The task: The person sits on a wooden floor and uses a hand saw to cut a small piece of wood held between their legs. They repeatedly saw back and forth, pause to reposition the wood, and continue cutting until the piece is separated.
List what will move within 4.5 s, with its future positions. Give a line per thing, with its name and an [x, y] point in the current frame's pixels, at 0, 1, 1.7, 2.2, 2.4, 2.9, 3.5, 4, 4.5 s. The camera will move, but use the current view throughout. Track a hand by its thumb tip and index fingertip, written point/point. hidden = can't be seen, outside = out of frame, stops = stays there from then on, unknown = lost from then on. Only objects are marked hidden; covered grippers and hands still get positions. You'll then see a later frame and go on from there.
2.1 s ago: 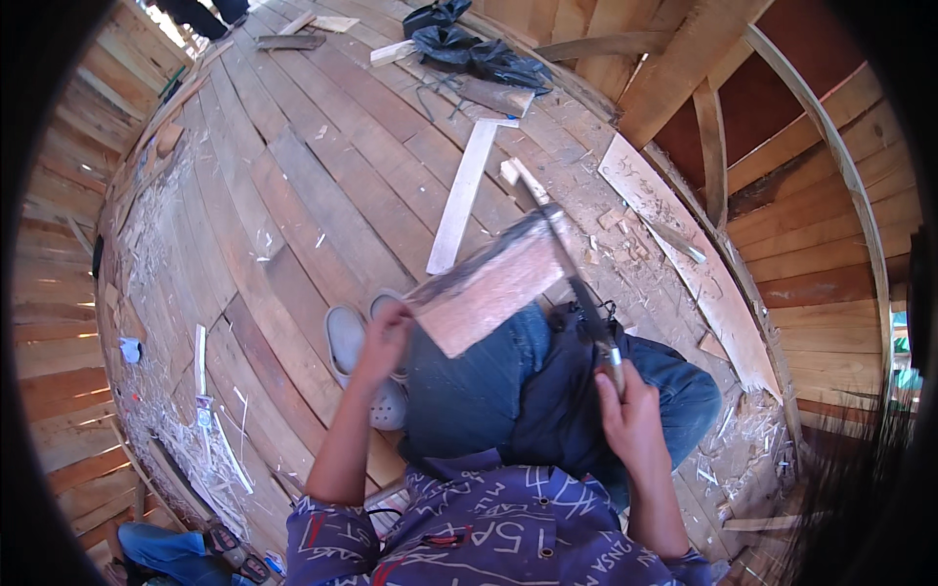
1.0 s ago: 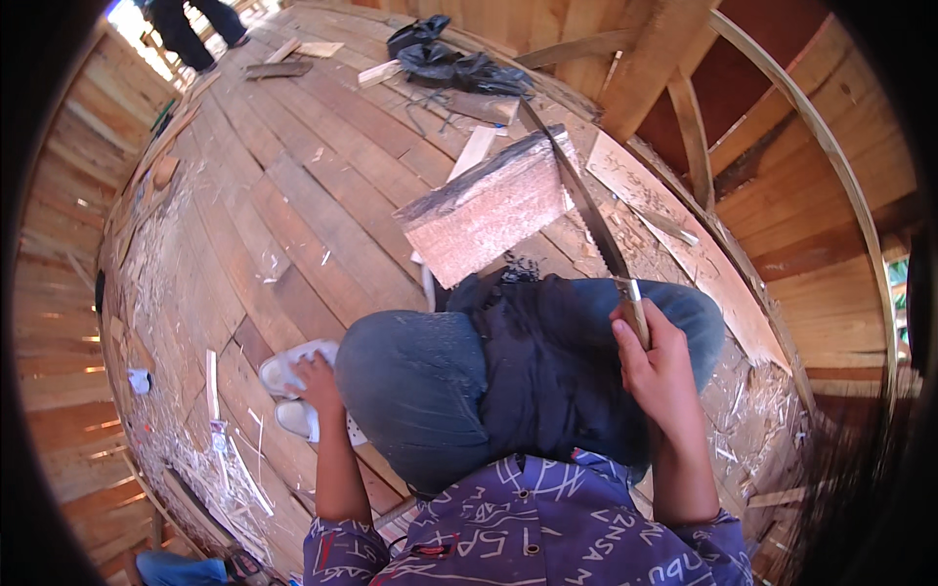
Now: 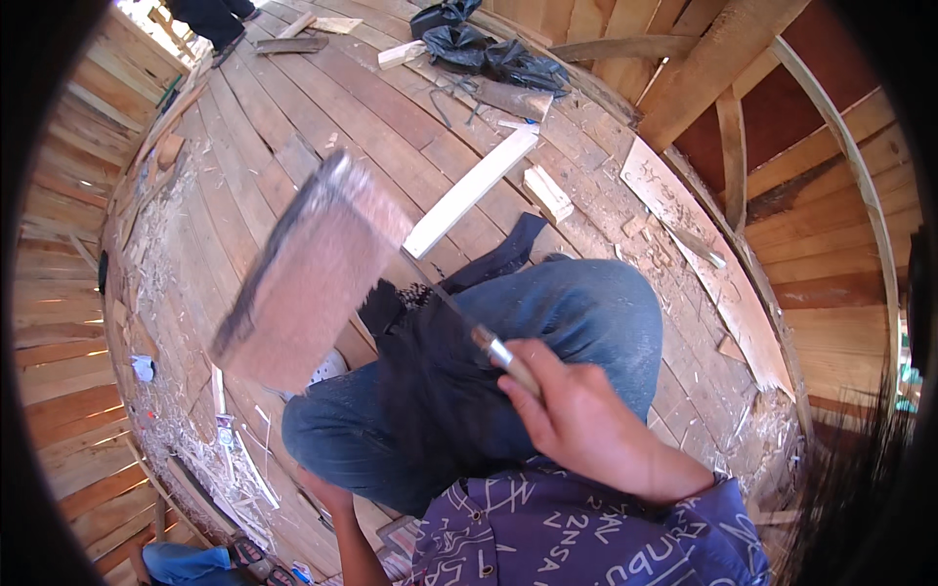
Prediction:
hand saw with long wooden handle: [484, 340] [625, 258] [560, 264] [561, 267] [559, 268] [569, 261] [560, 264] [552, 275] [620, 304]
small wood block with dark bark edge: [311, 274] [520, 192] [488, 212] [487, 217] [483, 219] [485, 221] [481, 220] [477, 220] [564, 205]
left hand: [329, 456]/[314, 449] [321, 417]/[313, 408] [444, 490]/[448, 487] [424, 520]/[430, 520] [437, 504]/[442, 503] [452, 489]/[458, 488] [448, 494]/[454, 495] [317, 470]/[326, 479] [435, 346]/[423, 344]
right hand: [516, 388]/[514, 355] [617, 296]/[615, 290] [556, 322]/[576, 295] [557, 318]/[577, 295] [558, 319]/[577, 295] [562, 322]/[579, 298] [557, 320]/[577, 295] [556, 319]/[568, 297] [597, 340]/[613, 330]

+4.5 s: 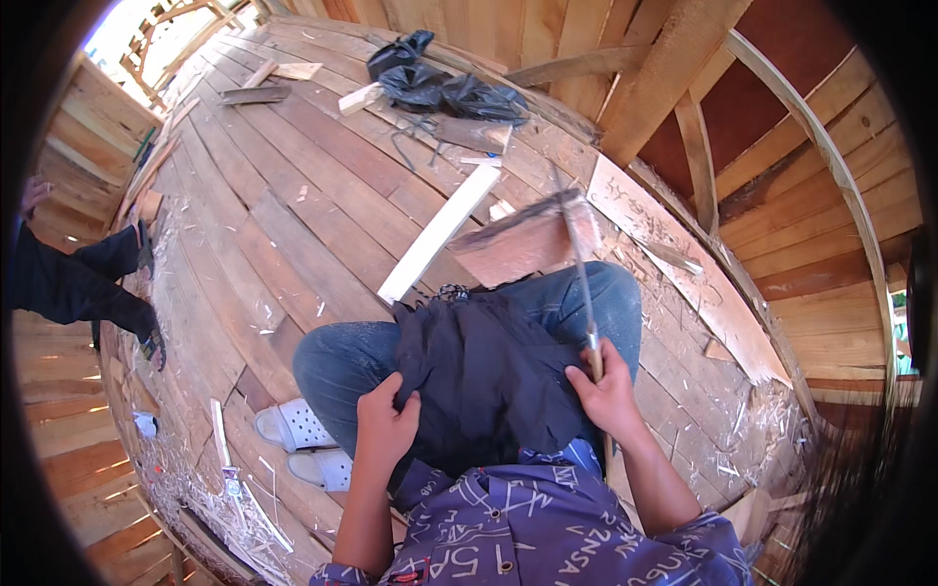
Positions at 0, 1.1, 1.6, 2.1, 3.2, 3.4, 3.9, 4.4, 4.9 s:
hand saw with long wooden handle: [591, 330] [588, 272] [576, 318] [587, 314] [647, 358] [646, 355] [640, 332] [608, 321] [528, 260]
small wood block with dark bark edge: [525, 240] [543, 187] [526, 231] [534, 224] [596, 271] [603, 273] [596, 273] [546, 283] [474, 240]
left hand: [416, 391]/[405, 390] [422, 431]/[381, 386] [410, 443]/[375, 392] [399, 445]/[372, 401] [595, 292]/[573, 261] [600, 295]/[583, 275] [596, 290]/[568, 268] [559, 285]/[547, 266] [491, 268]/[459, 209]
right hand: [571, 368]/[586, 356] [581, 311]/[591, 303] [548, 364]/[579, 345] [574, 349]/[584, 335] [650, 372]/[645, 392] [654, 371]/[647, 396] [643, 345]/[639, 371] [603, 342]/[611, 350] [529, 281]/[540, 288]

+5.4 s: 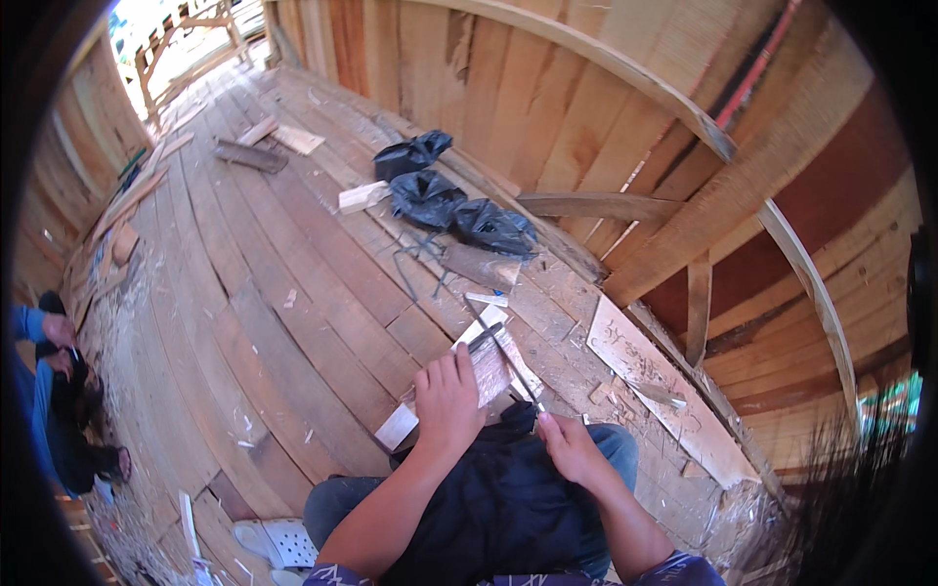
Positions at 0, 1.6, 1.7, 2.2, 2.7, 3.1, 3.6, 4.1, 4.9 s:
hand saw with long wooden handle: [535, 401] [614, 501] [613, 491] [630, 500] [615, 472] [617, 486] [656, 460] [644, 531] [645, 534]
small wood block with dark bark edge: [476, 374] [566, 449] [561, 441] [561, 456] [579, 462] [578, 468] [555, 467] stops
left hand: [478, 403]/[462, 346] [559, 482]/[544, 428] [559, 474]/[545, 420] [556, 474]/[535, 461] [562, 486]/[551, 464] [565, 490]/[554, 471] [556, 476]/[557, 466] [557, 476]/[556, 457] unknown
right hand: [541, 416]/[540, 434] [614, 513]/[612, 531] [615, 503]/[611, 523] [635, 504]/[637, 540] [617, 476]/[635, 510] [615, 494]/[618, 511] [652, 477]/[635, 495] [644, 538]/[641, 562] [648, 541]/[646, 564]

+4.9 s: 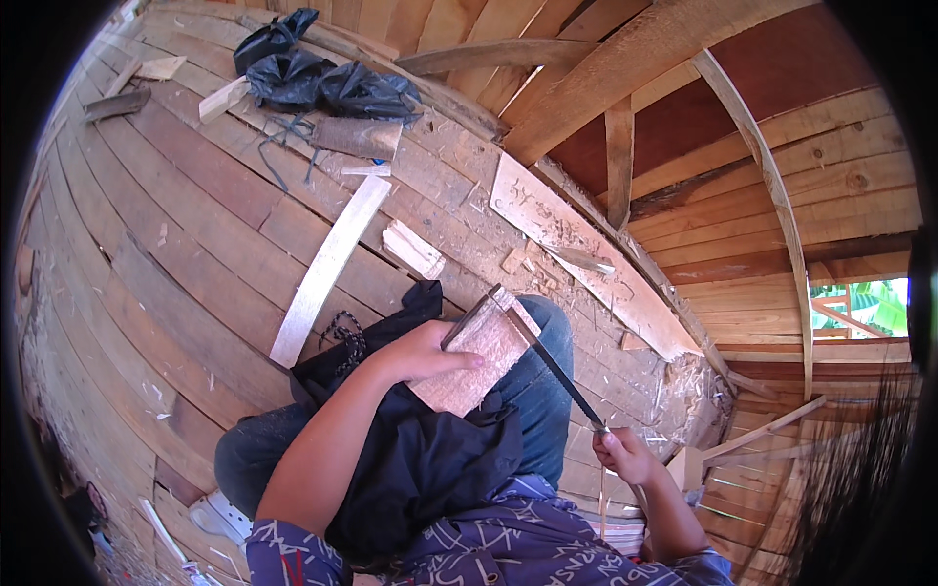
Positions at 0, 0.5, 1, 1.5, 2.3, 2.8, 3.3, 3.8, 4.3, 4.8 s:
hand saw with long wooden handle: [598, 423] [622, 429] [617, 373] [549, 346] [598, 419] [606, 426] [617, 429] [618, 425] [639, 418] [652, 398]
small wood block with dark bark edge: [478, 351] [481, 351] [498, 343] [499, 352] [474, 348] [470, 347] [475, 348] [473, 347] [483, 343] [485, 340]
right hand: [603, 432]/[605, 459] [624, 437]/[633, 467] [615, 389]/[644, 427] [545, 351]/[548, 379] [604, 427]/[610, 457] [611, 431]/[618, 461] [619, 433]/[624, 465] [619, 432]/[625, 462] [639, 422]/[659, 464] [647, 402]/[672, 456]

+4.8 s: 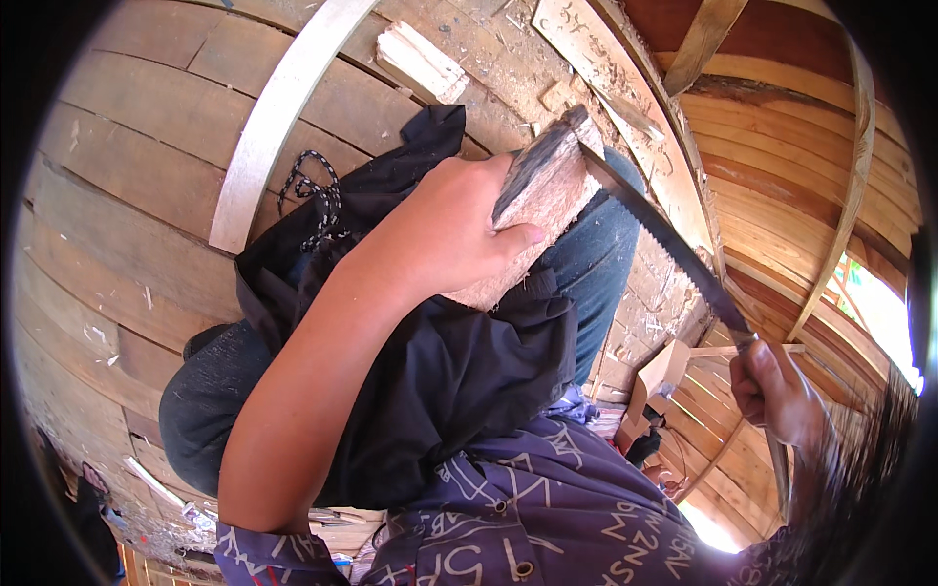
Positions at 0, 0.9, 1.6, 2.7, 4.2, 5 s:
hand saw with long wooden handle: [742, 334] [615, 186] [601, 200] [355, 32] [356, 22] [344, 33]
small wood block with dark bark edge: [539, 202] [573, 183] [411, 130] [294, 62] [296, 56] [306, 46]
left hand: [529, 226]/[512, 183] [546, 246]/[516, 209] [398, 153]/[378, 114] [293, 100]/[262, 82] [296, 94]/[269, 88] [298, 95]/[272, 78]
right hand: [746, 345]/[740, 405] [629, 202]/[664, 273] [602, 219]/[593, 252] [365, 57]/[405, 39] [374, 41]/[397, 27] [384, 45]/[388, 39]

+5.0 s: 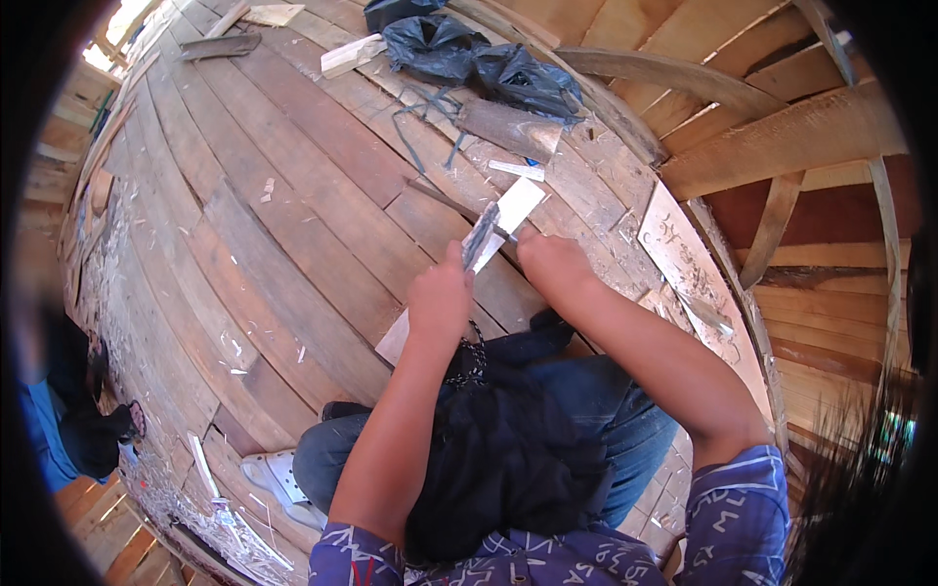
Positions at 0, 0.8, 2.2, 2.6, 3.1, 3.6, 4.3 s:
hand saw with long wooden handle: [506, 236] [506, 234] [518, 218] [521, 220] [521, 220] [506, 244] [499, 238]
left hand: [468, 275]/[452, 254] [471, 272]/[455, 256] [429, 332]/[397, 297] [430, 336]/[397, 296] [436, 335]/[394, 291] [461, 293]/[444, 270] [453, 287]/[439, 261]
right hand: [532, 255]/[535, 248] [579, 293]/[584, 280] [583, 276]/[590, 264] [585, 278]/[592, 267] [579, 281]/[589, 267] [567, 290]/[579, 281] [559, 287]/[574, 280]

